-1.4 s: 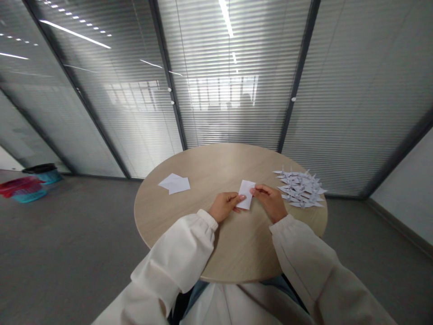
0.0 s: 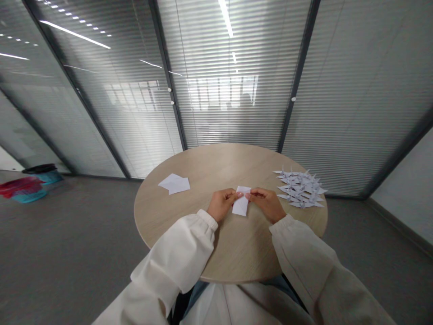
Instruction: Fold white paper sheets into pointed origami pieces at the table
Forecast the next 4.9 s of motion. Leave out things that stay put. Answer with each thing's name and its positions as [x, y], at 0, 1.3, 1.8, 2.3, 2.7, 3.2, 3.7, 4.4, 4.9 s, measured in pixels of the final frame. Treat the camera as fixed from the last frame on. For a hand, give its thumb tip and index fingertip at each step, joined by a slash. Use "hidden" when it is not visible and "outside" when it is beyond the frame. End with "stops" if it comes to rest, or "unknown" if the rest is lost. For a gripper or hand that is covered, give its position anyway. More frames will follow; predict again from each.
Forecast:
white paper sheet with printed text: [242, 201] [239, 205] [239, 205] [243, 199] [248, 190] [248, 190] [246, 189] [238, 193] [243, 198]
left hand: [243, 194]/[239, 202] [240, 191]/[238, 197] [239, 188]/[237, 194] [241, 192]/[240, 181] [248, 209]/[246, 183] [244, 204]/[246, 184] [239, 198]/[244, 184] [237, 190]/[237, 196] [245, 199]/[240, 194]
right hand: [247, 196]/[246, 196] [245, 199]/[244, 200] [245, 200]/[244, 200] [247, 195]/[247, 197] [254, 188]/[253, 191] [255, 188]/[254, 192] [250, 192]/[251, 196] [247, 194]/[247, 186] [249, 193]/[248, 193]

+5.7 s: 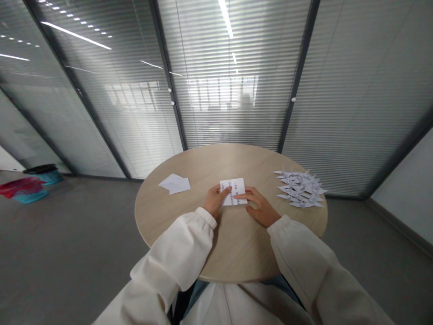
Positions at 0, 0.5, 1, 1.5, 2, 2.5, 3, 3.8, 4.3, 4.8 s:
white paper sheet with printed text: [233, 191] [238, 192] [244, 194] [244, 195] [245, 195] [243, 197] [243, 196] [244, 194] stops
left hand: [234, 188]/[234, 188] [239, 193]/[239, 191] [234, 184]/[244, 192] [245, 201]/[245, 189] [244, 199]/[245, 190] [241, 200]/[240, 181] [244, 204]/[238, 179] [242, 201]/[236, 180] [242, 198]/[235, 182] [241, 197]/[236, 186]
right hand: [246, 204]/[234, 198] [243, 200]/[241, 196] [249, 192]/[252, 190] [248, 192]/[248, 189] [248, 193]/[248, 190] [246, 194]/[247, 194] [247, 194]/[246, 194] [250, 192]/[249, 192] stops

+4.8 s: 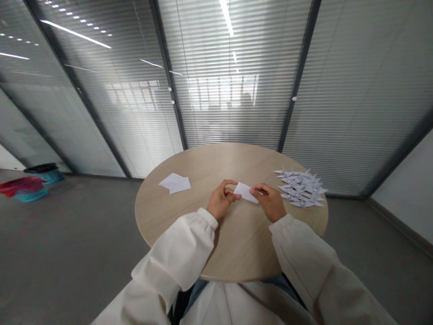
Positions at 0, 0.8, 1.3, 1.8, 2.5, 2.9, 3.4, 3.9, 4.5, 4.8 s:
left hand: [242, 197]/[237, 185] [237, 188]/[230, 179] [242, 194]/[239, 202] [244, 196]/[239, 205] [246, 197]/[243, 205] [247, 197]/[243, 207] [245, 197]/[242, 208] [245, 197]/[240, 210] [243, 194]/[241, 207] [239, 187]/[241, 193]

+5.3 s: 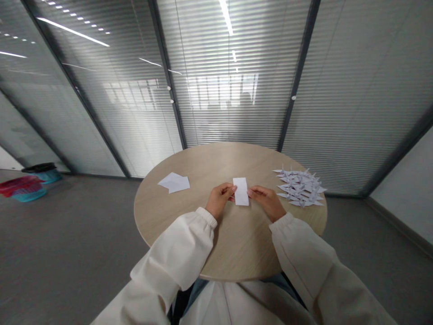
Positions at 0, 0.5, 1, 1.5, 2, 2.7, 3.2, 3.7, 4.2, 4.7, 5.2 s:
left hand: [239, 187]/[238, 191] [239, 187]/[246, 192] [242, 190]/[242, 184] [239, 196]/[245, 190] [248, 207]/[249, 196] [240, 188]/[243, 191] [236, 183]/[238, 193] [233, 183]/[236, 193] [234, 183]/[236, 193] [235, 183]/[236, 192] [240, 189]/[238, 193]
right hand: [248, 192]/[246, 194] [244, 197]/[245, 195] [247, 193]/[247, 192] [254, 187]/[253, 188] [254, 187]/[252, 187] [251, 190]/[250, 185] [250, 194]/[243, 191] [247, 198]/[238, 195] [247, 199]/[237, 196] [246, 199]/[237, 196] [247, 196]/[243, 188]

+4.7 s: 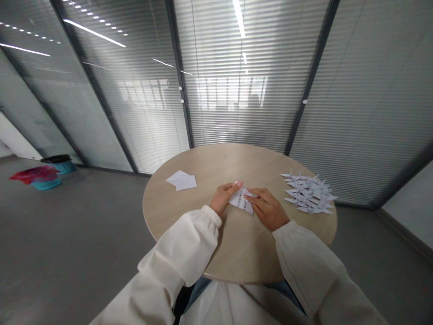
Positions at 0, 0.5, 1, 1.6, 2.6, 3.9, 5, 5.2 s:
white paper sheet with printed text: [242, 200] [243, 199] [245, 206] [244, 209] [243, 212] [244, 210] [243, 205] [243, 205]
left hand: [242, 184]/[243, 193] [247, 191]/[244, 195] [250, 195]/[248, 197] [250, 193]/[246, 197] [245, 189]/[241, 202] [249, 199]/[245, 202] [248, 195]/[243, 198] [248, 194]/[243, 198]
right hand: [253, 202]/[243, 198] [253, 198]/[250, 190] [249, 200]/[248, 204] [248, 203]/[246, 205] [246, 206]/[247, 211] stops

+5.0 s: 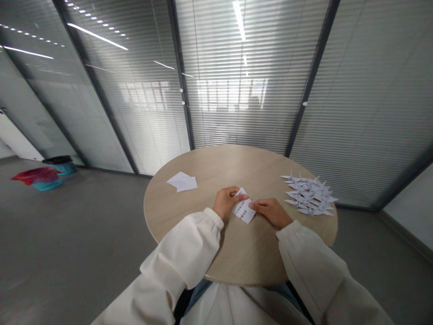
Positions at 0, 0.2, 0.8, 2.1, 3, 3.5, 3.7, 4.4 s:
white paper sheet with printed text: [244, 207] [244, 207] [245, 207] [247, 214] [243, 205] [254, 203] [255, 204] [254, 210]
left hand: [249, 196]/[244, 199] [249, 196]/[244, 199] [250, 196]/[245, 199] [252, 198]/[249, 205] [246, 190]/[245, 196] [249, 192]/[247, 195] [250, 194]/[248, 198] [255, 203]/[252, 209]
right hand: [250, 205]/[248, 211] [250, 205]/[249, 211] [250, 205]/[249, 210] [250, 204]/[250, 209] [251, 202]/[251, 207] [262, 193]/[260, 198] [263, 192]/[261, 195] [257, 195]/[254, 196]

